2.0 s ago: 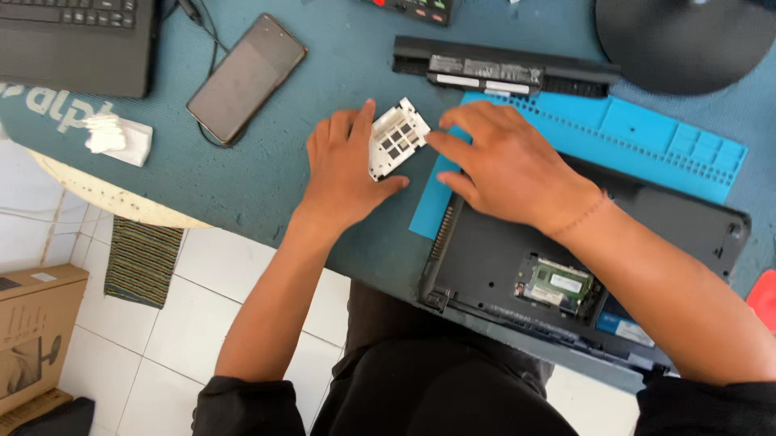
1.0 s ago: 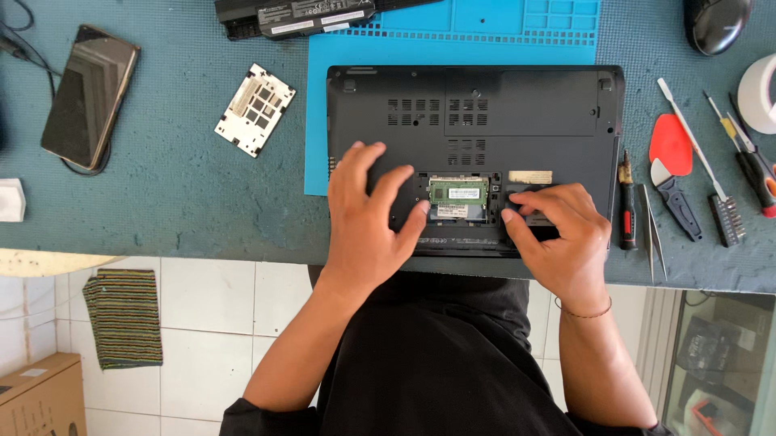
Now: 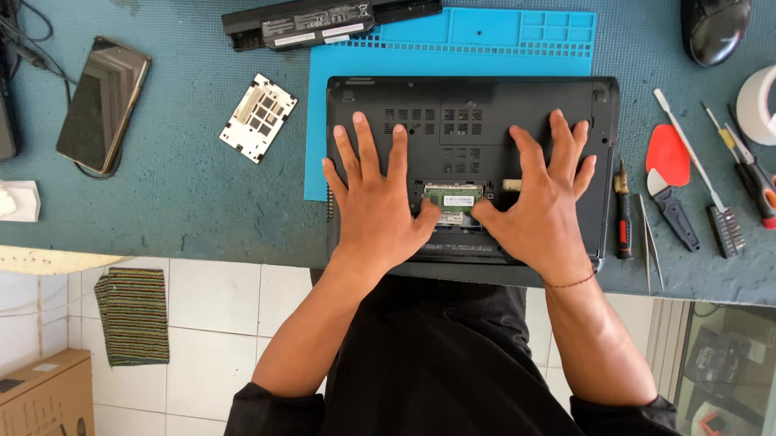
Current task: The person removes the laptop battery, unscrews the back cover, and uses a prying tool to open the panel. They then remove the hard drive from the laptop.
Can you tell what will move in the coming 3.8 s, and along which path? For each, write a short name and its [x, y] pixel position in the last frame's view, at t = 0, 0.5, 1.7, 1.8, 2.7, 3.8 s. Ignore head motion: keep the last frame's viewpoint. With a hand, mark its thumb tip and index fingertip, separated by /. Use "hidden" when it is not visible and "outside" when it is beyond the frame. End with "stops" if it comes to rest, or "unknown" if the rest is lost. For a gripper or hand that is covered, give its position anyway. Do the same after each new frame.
left hand: [431, 201]/[400, 129] [428, 200]/[403, 135] [432, 205]/[426, 213] stops
right hand: [482, 204]/[512, 133] [485, 206]/[488, 159] [478, 205]/[478, 212] [476, 200]/[478, 213] [474, 205]/[486, 226] [474, 204]/[496, 223]

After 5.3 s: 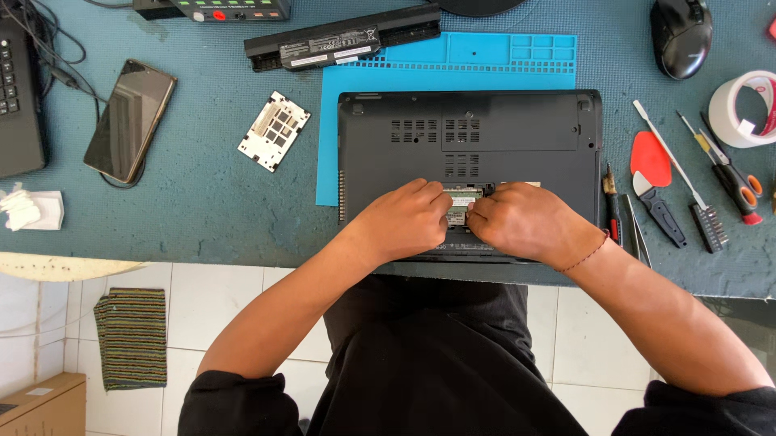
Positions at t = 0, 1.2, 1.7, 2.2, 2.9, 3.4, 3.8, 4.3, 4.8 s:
left hand: [432, 204]/[428, 221] [434, 215]/[431, 201] [434, 215]/[432, 202] [433, 215]/[430, 202] [433, 214]/[430, 199] [438, 225]/[438, 202] [435, 184]/[439, 188] [437, 192]/[440, 180] [431, 190]/[441, 170]
right hand: [484, 212]/[493, 227] [480, 214]/[481, 198] [480, 217]/[484, 200] [480, 217]/[483, 200] [480, 216]/[479, 200] [482, 229]/[482, 211] [484, 193]/[475, 185] [475, 188]/[470, 179] [481, 183]/[481, 176]

